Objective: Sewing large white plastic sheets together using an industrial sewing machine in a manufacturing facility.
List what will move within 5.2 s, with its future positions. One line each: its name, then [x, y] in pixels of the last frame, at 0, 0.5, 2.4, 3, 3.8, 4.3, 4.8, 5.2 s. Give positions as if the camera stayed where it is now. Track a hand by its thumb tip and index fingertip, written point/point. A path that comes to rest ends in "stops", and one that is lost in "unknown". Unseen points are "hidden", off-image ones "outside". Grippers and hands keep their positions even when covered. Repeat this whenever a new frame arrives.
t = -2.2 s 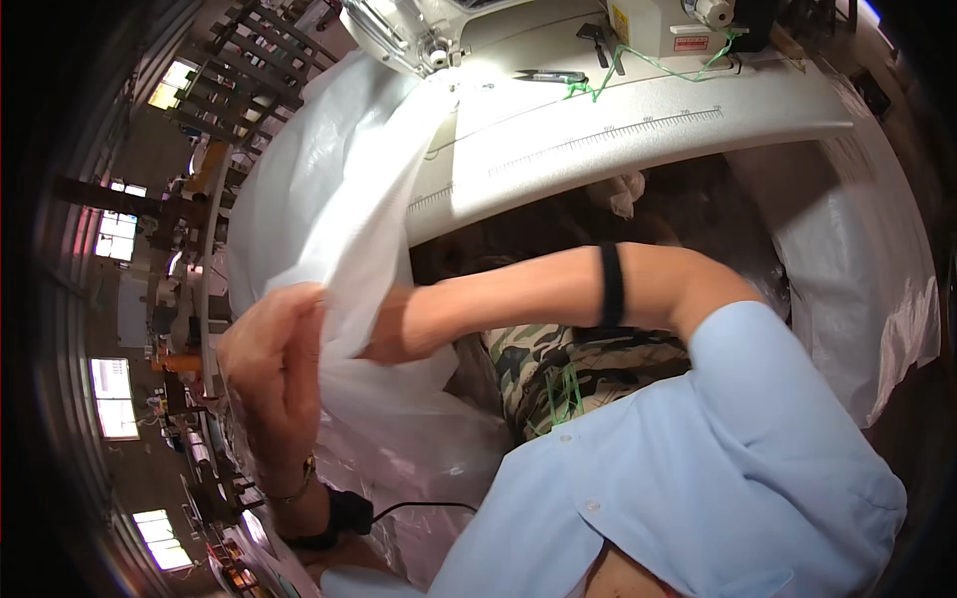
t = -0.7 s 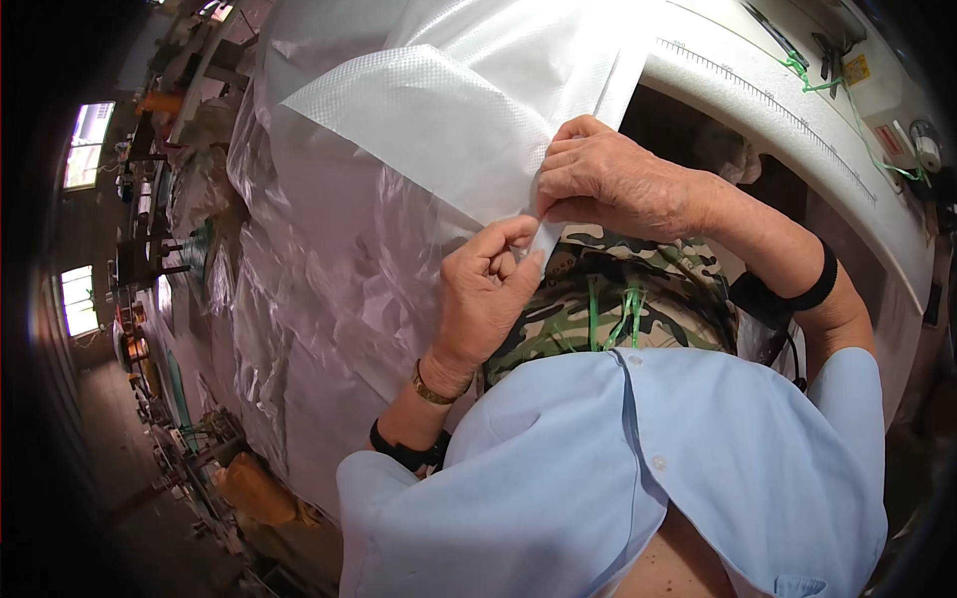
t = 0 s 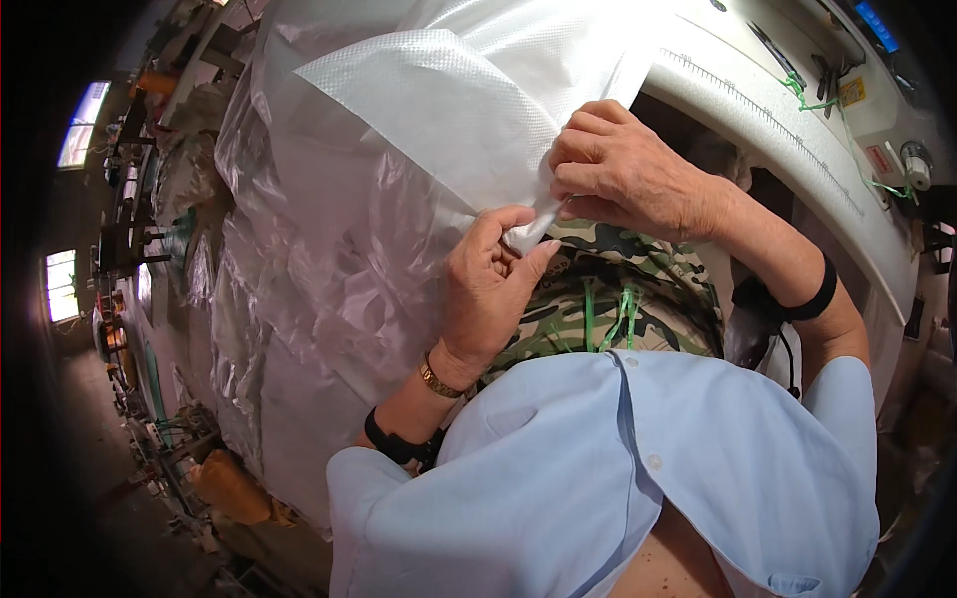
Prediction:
large white plastic sheet with clear liner: [419, 157] [431, 140] outside outside outside outside outside outside
left hand: [541, 243]/[532, 221] [524, 236]/[535, 216] [594, 177]/[582, 180] [646, 57]/[637, 55] [651, 34]/[648, 32] [650, 5]/outside [661, 3]/[655, 5] [710, 21]/[701, 23]
right hand: [564, 213]/[575, 191] [556, 208]/[577, 186] [645, 41]/[668, 14] [652, 33]/[667, 12] [683, 13]/[664, 10] [675, 15]/[669, 15] [676, 10]/[679, 11] [685, 16]/[680, 14]

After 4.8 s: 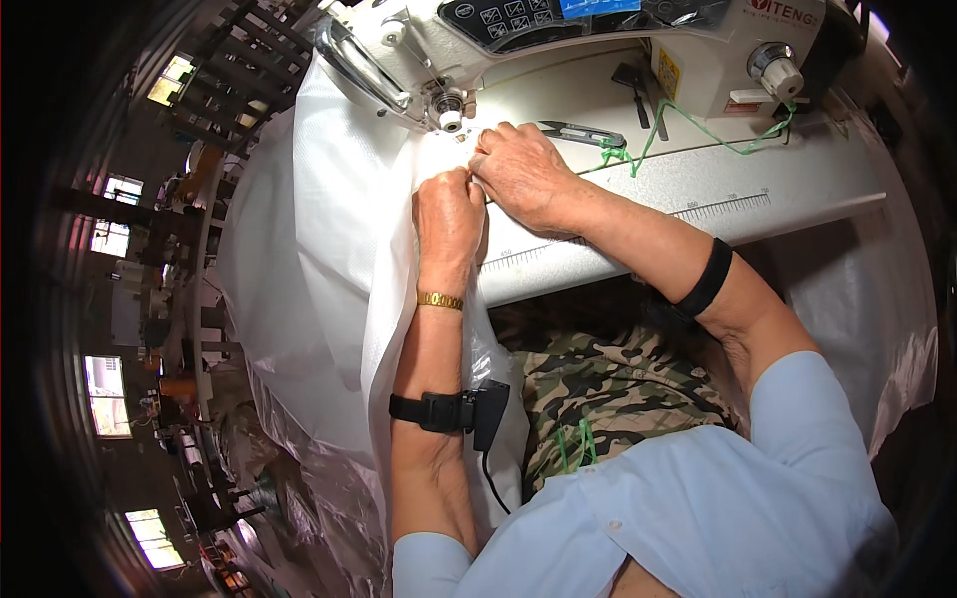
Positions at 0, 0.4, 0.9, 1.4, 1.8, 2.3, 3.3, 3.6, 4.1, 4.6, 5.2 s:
large white plastic sheet with clear liner: [344, 262] [344, 286] [392, 312] [405, 299] [383, 333] [377, 359] [380, 357] [378, 354] [385, 352] [382, 363] [393, 405]
left hand: [469, 181]/[468, 184] [492, 206]/[489, 211] [280, 285]/[262, 273] [333, 253]/[330, 260] [328, 402]/[327, 405] [328, 392]/[321, 379] [332, 385]/[331, 363] [330, 381]/[328, 360] [330, 381]/[326, 358] [337, 377]/[331, 355] [471, 434]/[455, 408]
right hand: [481, 179]/[487, 171] [491, 178]/[489, 172] [503, 185]/[495, 155] [505, 173]/[499, 168] [506, 152]/[508, 152] [507, 302]/[487, 277] [449, 368]/[479, 356] [469, 380]/[454, 364] [523, 463]/[526, 461] [506, 408]/[493, 404] [567, 476]/[574, 458]

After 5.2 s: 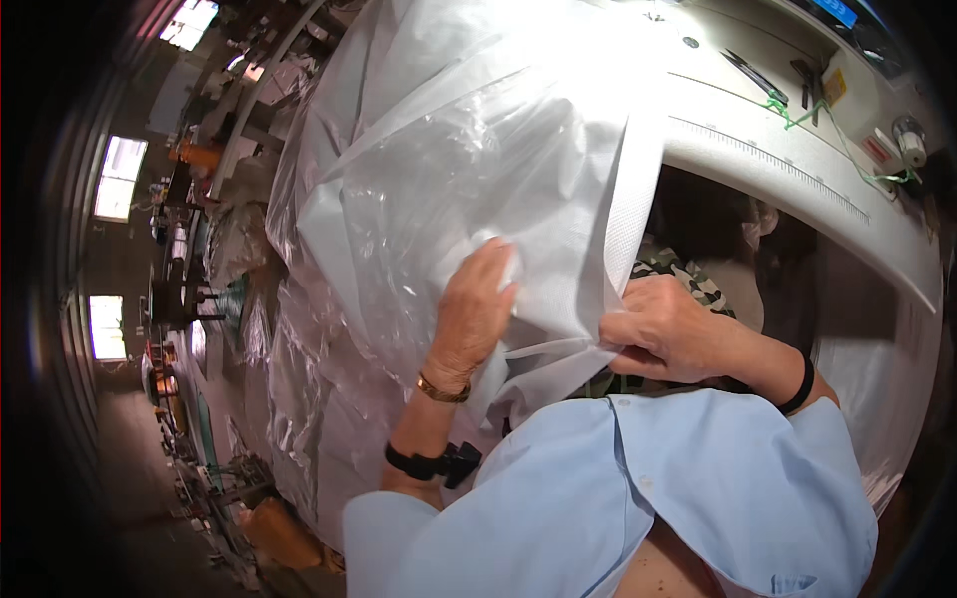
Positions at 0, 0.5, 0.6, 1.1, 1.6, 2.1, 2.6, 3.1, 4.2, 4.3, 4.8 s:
large white plastic sheet with clear liner: [456, 202] [472, 212] [483, 198] [504, 202] [519, 197] [482, 171] [476, 174] [471, 149] [465, 206] [461, 213] [445, 239]
left hand: [508, 282]/[508, 246] [412, 363]/[408, 353] [422, 360]/[414, 352] [468, 241]/[457, 230] [417, 205]/[414, 188] [495, 247]/[491, 226] [484, 309]/[483, 285] [341, 195]/[386, 147] [407, 385]/[406, 377] [395, 393]/[395, 387] [354, 442]/[355, 437]
right hand: [609, 360]/[631, 341] [681, 310]/[690, 307] [695, 317]/[702, 314] [845, 290]/[837, 311] [868, 283]/[856, 318] [749, 277]/[740, 282] [667, 307]/[676, 285] [558, 152]/[550, 160] [555, 263]/[559, 288] [544, 247]/[548, 264] [583, 253]/[599, 258]

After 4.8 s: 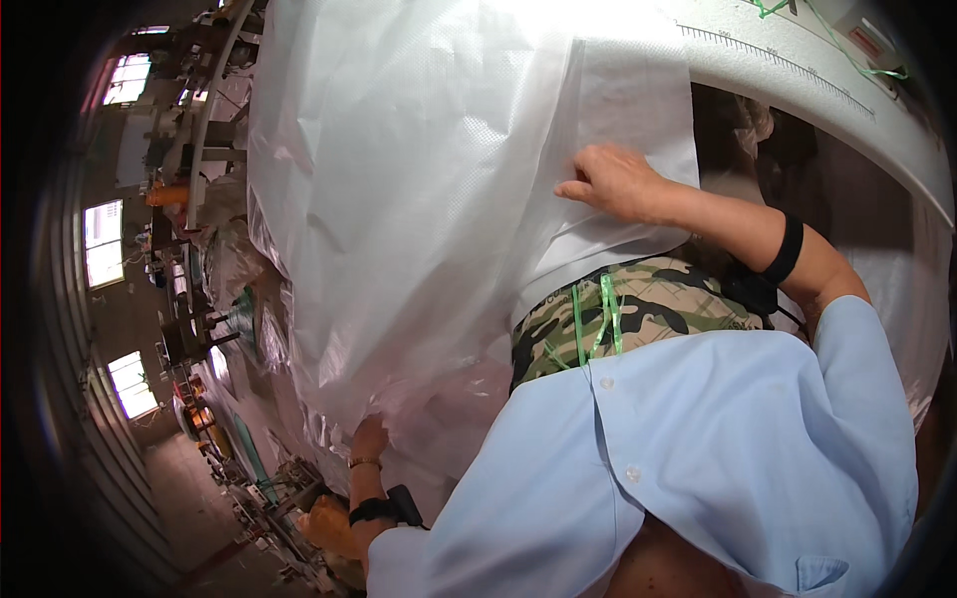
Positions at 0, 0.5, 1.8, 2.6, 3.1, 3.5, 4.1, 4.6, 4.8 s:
large white plastic sheet with clear liner: [426, 202] [434, 132] [406, 109] [435, 103] [456, 96] [469, 70] [464, 75] [444, 77] [433, 78]
left hand: [378, 427]/[379, 421] [451, 361]/[456, 337] [413, 123]/[422, 134] [524, 152]/[521, 167] [523, 146]/[523, 167] [443, 100]/[440, 119] [537, 130]/[527, 148] [559, 130]/[548, 146] [565, 135]/[559, 151]
right hand: [563, 189]/[582, 190] [516, 149]/[527, 147] [501, 200]/[495, 151] [525, 267]/[575, 247] [514, 275]/[541, 263] [545, 51]/[578, 4] [641, 117]/[652, 95] [647, 177]/[661, 192] [636, 193]/[650, 217]

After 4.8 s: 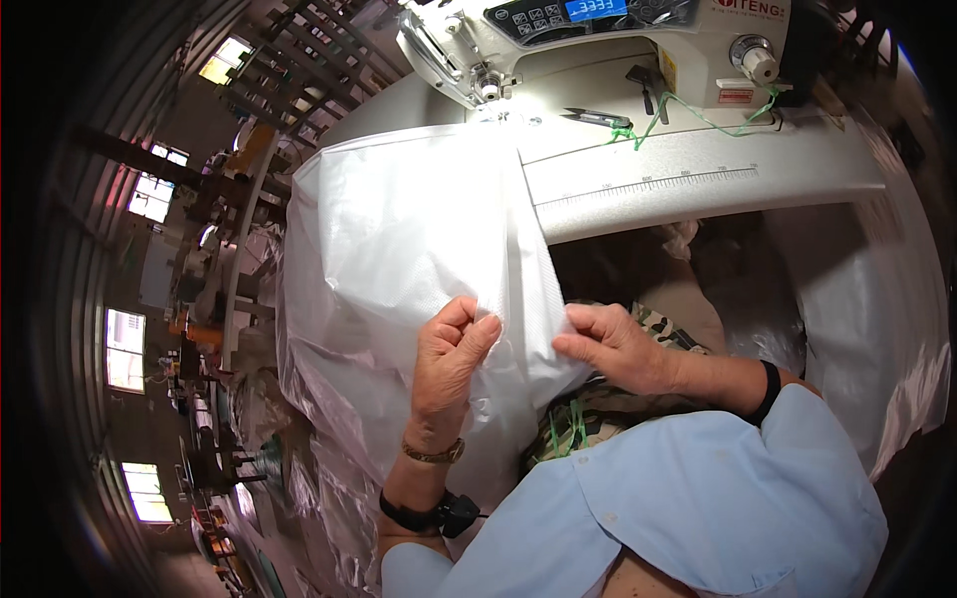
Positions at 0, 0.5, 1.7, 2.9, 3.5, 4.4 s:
large white plastic sheet with clear liner: [419, 277] [401, 283] [396, 257] [409, 313] [412, 317] [413, 320]
left hand: [495, 315]/[495, 325] [499, 327]/[506, 335] [474, 367]/[475, 366] [494, 385]/[493, 333] [508, 354]/[485, 328] [473, 357]/[472, 327]
right hand: [555, 338]/[573, 350] [512, 406]/[531, 391] [424, 329]/[408, 319] [515, 163]/[511, 164] [509, 162]/[503, 161] [516, 161]/[513, 158]

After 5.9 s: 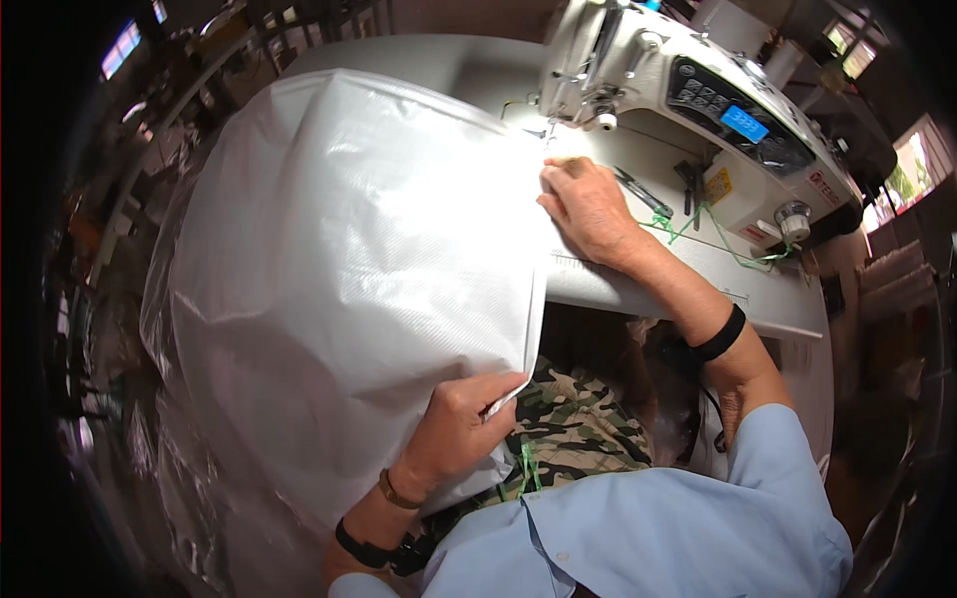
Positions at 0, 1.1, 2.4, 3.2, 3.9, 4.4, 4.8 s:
large white plastic sheet with clear liner: [366, 277] [363, 265] [372, 204] [370, 277] [377, 291] [374, 288] [382, 294]
left hand: [514, 404]/[524, 380] [522, 359]/[529, 342] [529, 184]/[523, 185] [381, 193]/[374, 164] [383, 182]/[376, 156] stops
right hand: [543, 197]/[550, 181] [484, 337]/[474, 309] [545, 192]/[537, 182] [544, 295]/[540, 282] [425, 414]/[439, 402] [491, 391]/[488, 383] [489, 384]/[491, 378]

